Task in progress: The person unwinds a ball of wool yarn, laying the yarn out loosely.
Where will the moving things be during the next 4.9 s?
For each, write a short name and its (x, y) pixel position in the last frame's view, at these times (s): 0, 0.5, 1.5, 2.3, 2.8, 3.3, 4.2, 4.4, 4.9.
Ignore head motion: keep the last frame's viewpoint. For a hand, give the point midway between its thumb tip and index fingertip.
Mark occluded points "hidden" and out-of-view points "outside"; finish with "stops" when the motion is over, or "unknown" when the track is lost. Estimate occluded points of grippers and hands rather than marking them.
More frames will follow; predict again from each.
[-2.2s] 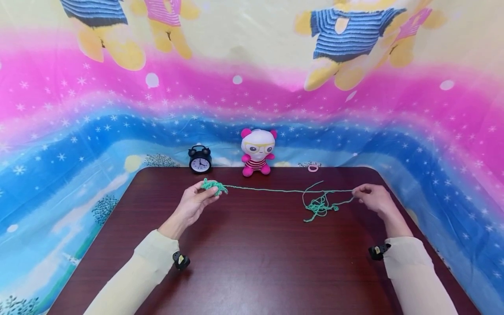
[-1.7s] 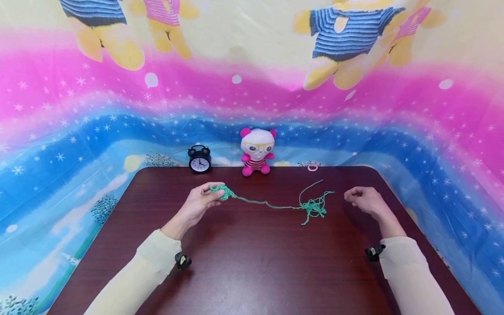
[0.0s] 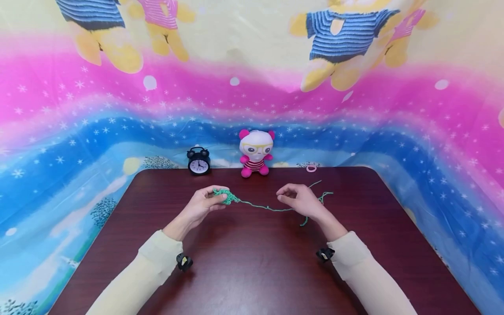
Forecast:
green wool yarn ball: (228, 197) (230, 199) (232, 202) (224, 202) (225, 202) (224, 196) (216, 198) (214, 194) (214, 189)
left hand: (229, 193) (232, 195) (235, 200) (232, 198) (229, 197) (222, 194) (223, 190) (220, 188) (218, 188)
right hand: (280, 197) (262, 201) (244, 209) (266, 194) (281, 184) (295, 179) (323, 172) (328, 173) (335, 172)

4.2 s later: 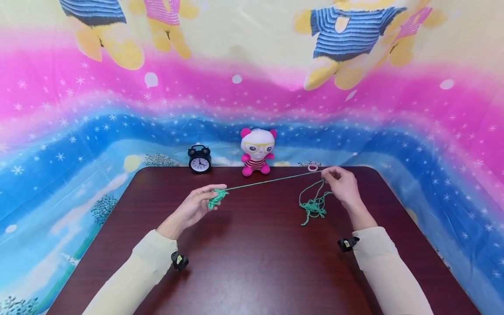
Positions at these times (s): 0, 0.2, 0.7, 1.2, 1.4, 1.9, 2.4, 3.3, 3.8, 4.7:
green wool yarn ball: (217, 197) (215, 193) (215, 188) (219, 193) (215, 192) (219, 188) (221, 189) (223, 192) (225, 193) (229, 196)
right hand: (326, 172) (331, 173) (338, 172) (344, 172) (346, 173) (336, 186) (329, 198) (305, 196) (287, 197) (259, 202)

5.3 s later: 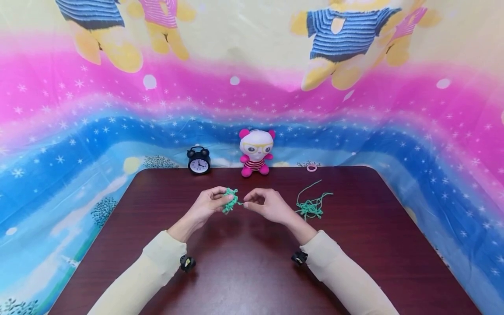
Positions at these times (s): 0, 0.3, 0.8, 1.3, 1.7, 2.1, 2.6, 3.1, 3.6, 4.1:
green wool yarn ball: (231, 199) (232, 200) (233, 201) (229, 198) (228, 196) (230, 201) (228, 197) (227, 202) (225, 204) (220, 200)
right hand: (246, 204) (243, 206) (245, 207) (265, 196) (283, 185) (291, 182) (307, 176) (316, 174) (329, 172) (344, 173)

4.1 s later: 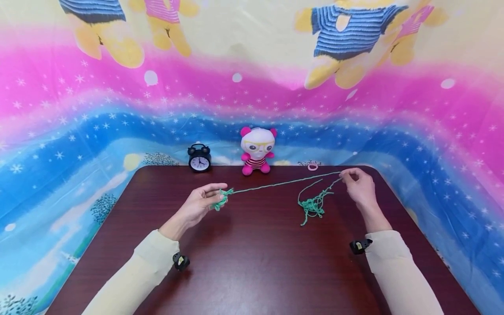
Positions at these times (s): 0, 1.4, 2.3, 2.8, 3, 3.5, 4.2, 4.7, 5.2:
green wool yarn ball: (221, 199) (225, 195) (228, 197) (230, 199) (231, 200) (231, 200) (231, 204) (231, 206) (230, 209)
left hand: (227, 191) (227, 190) (230, 191) (233, 193) (234, 194) (235, 195) (238, 201) (238, 204) (234, 208)
right hand: (346, 173) (324, 195) (283, 196) (261, 198) (254, 198) (244, 201) (257, 189) (269, 181) (288, 174)

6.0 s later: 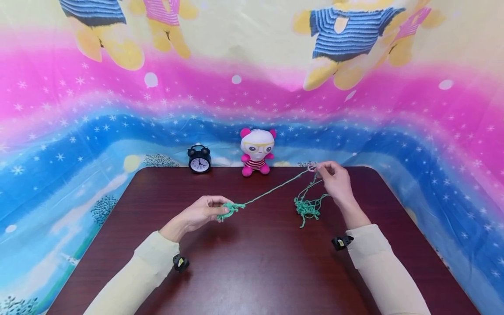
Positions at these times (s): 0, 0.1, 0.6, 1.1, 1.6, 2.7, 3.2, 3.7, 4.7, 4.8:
green wool yarn ball: (229, 209) (227, 208) (226, 208) (223, 203) (226, 197) (229, 197) stops
left hand: (234, 209) (233, 208) (231, 206) (226, 199) (227, 195) (231, 196) stops
right hand: (321, 166) (325, 166) (347, 165) (356, 169) (340, 186) (304, 193) (281, 196) (264, 202) (261, 203) (266, 199)

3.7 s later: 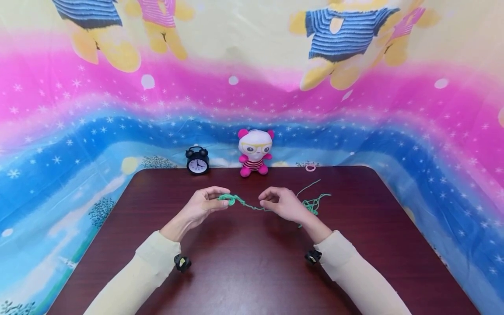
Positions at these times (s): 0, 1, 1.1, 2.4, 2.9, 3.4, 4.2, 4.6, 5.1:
right hand: (262, 202) (259, 203) (264, 200) (319, 171) (336, 167) (352, 166) (347, 182) (338, 187) (316, 189)

